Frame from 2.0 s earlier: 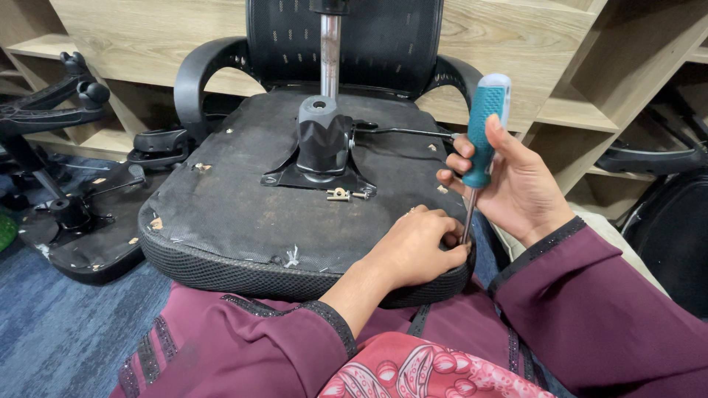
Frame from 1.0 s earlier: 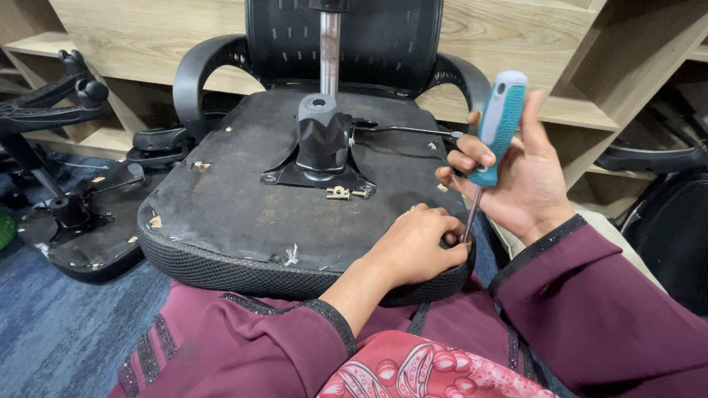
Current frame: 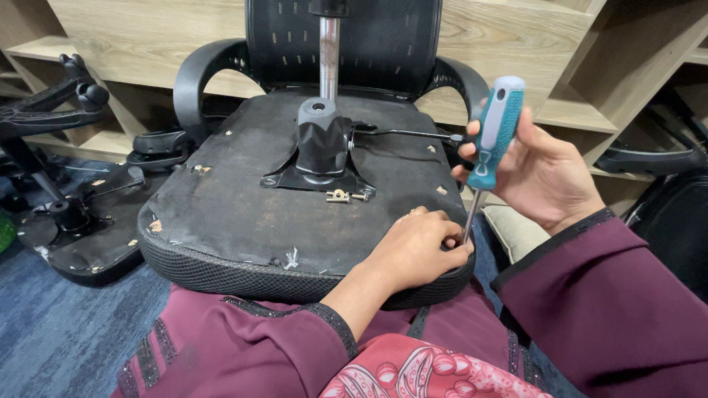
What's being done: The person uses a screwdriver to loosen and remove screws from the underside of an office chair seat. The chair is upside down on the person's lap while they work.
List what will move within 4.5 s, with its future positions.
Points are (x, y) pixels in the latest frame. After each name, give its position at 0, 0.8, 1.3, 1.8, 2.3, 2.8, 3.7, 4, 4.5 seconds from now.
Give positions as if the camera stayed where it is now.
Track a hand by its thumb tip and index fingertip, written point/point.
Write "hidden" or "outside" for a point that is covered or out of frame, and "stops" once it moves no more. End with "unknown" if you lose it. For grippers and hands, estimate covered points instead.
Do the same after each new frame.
teal and grey screwdriver: (489, 158) (495, 157) (497, 158) (497, 160) (490, 156) (473, 157) (465, 133) (449, 128) (464, 165)
black office chair seat with metal mount: (310, 191) (310, 191) (310, 191) (310, 191) (310, 191) (310, 191) (310, 191) (310, 191) (321, 181)
left hand: (467, 251)/(460, 246) (466, 250)/(459, 244) (465, 251)/(460, 244) (466, 251)/(459, 244) (468, 253)/(458, 246) (458, 247)/(454, 242) (419, 198)/(427, 189) (311, 131)/(318, 122) (178, 148)/(170, 174)
right hand: (527, 111)/(484, 101) (537, 96)/(486, 102) (537, 98)/(495, 100) (522, 105)/(498, 101) (533, 100)/(491, 96) (509, 104)/(461, 105) (488, 101)/(462, 91) (462, 105)/(453, 99) (449, 144)/(451, 147)

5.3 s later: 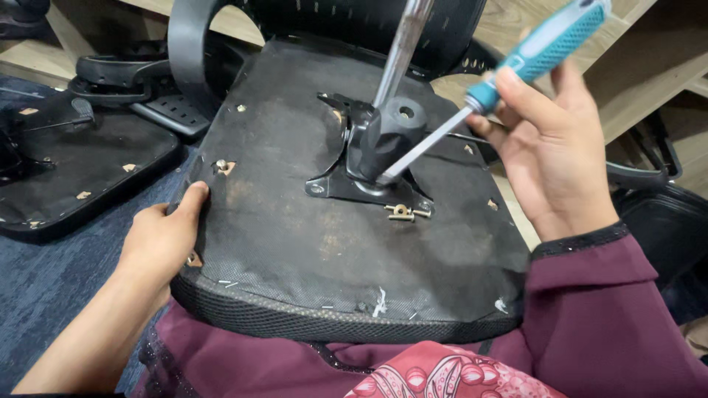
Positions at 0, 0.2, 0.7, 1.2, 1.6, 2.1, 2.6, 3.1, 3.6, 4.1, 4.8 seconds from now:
teal and grey screwdriver: (492, 90) (419, 94) (345, 127) (351, 125) (342, 123) (340, 124) (326, 119) (329, 114) (324, 110) (321, 103) (321, 103)
black office chair seat with metal mount: (356, 202) (352, 214) (352, 225) stops
left hand: (199, 188)/(193, 221) (210, 189)/(184, 189) (310, 194)/(329, 186) (323, 198)/(327, 193) (324, 208)/(327, 193) (326, 215)/(321, 179) (327, 214)/(313, 182) (320, 200)/(320, 192) (316, 200)/(317, 193) (314, 195)/(314, 188) (312, 187)/(317, 182)
right hand: (503, 87)/(533, 37) (420, 91)/outside (342, 129)/(361, 49) (345, 108)/(357, 51) (356, 63)/(352, 46) (349, 62)/(347, 40) (342, 58)/(337, 37) (340, 52)/(341, 33) (345, 53)/(339, 35) (342, 42)/(332, 27) (330, 44)/(326, 25)

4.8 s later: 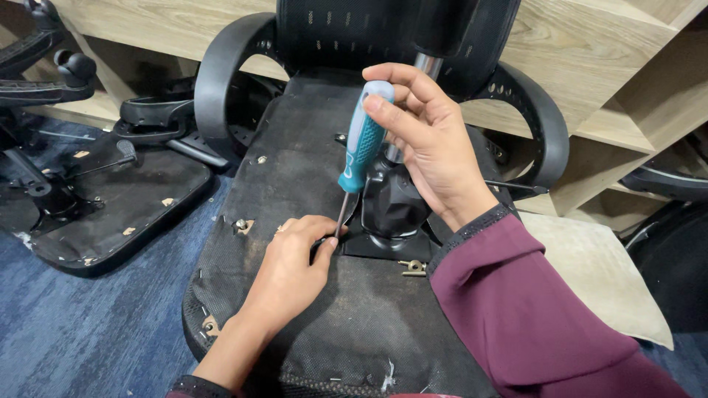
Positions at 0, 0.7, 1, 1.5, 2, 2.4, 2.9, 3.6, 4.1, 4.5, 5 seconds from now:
right hand: (375, 100)/(367, 69) (391, 94)/(371, 66) (363, 104)/(364, 82) (370, 99)/(362, 69) (377, 98)/(372, 71) (385, 94)/(378, 69) (380, 93)/(377, 70) (392, 89)/(379, 69) (383, 93)/(371, 68) (381, 92)/(372, 69) (377, 93)/(370, 65)

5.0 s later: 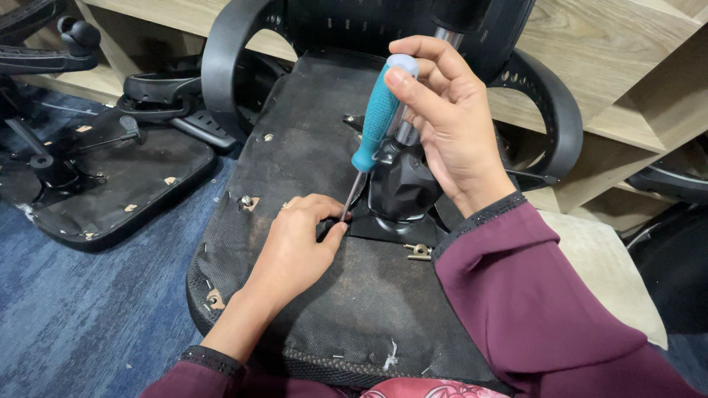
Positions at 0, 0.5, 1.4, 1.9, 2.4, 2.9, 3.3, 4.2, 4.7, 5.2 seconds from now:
right hand: (397, 70)/(390, 41) (402, 72)/(397, 40) (408, 70)/(403, 41) (412, 69)/(400, 42) (407, 69)/(397, 46) (403, 66)/(394, 37) (402, 69)/(396, 44) (402, 67)/(397, 46) (404, 67)/(402, 40) (415, 67)/(401, 41)

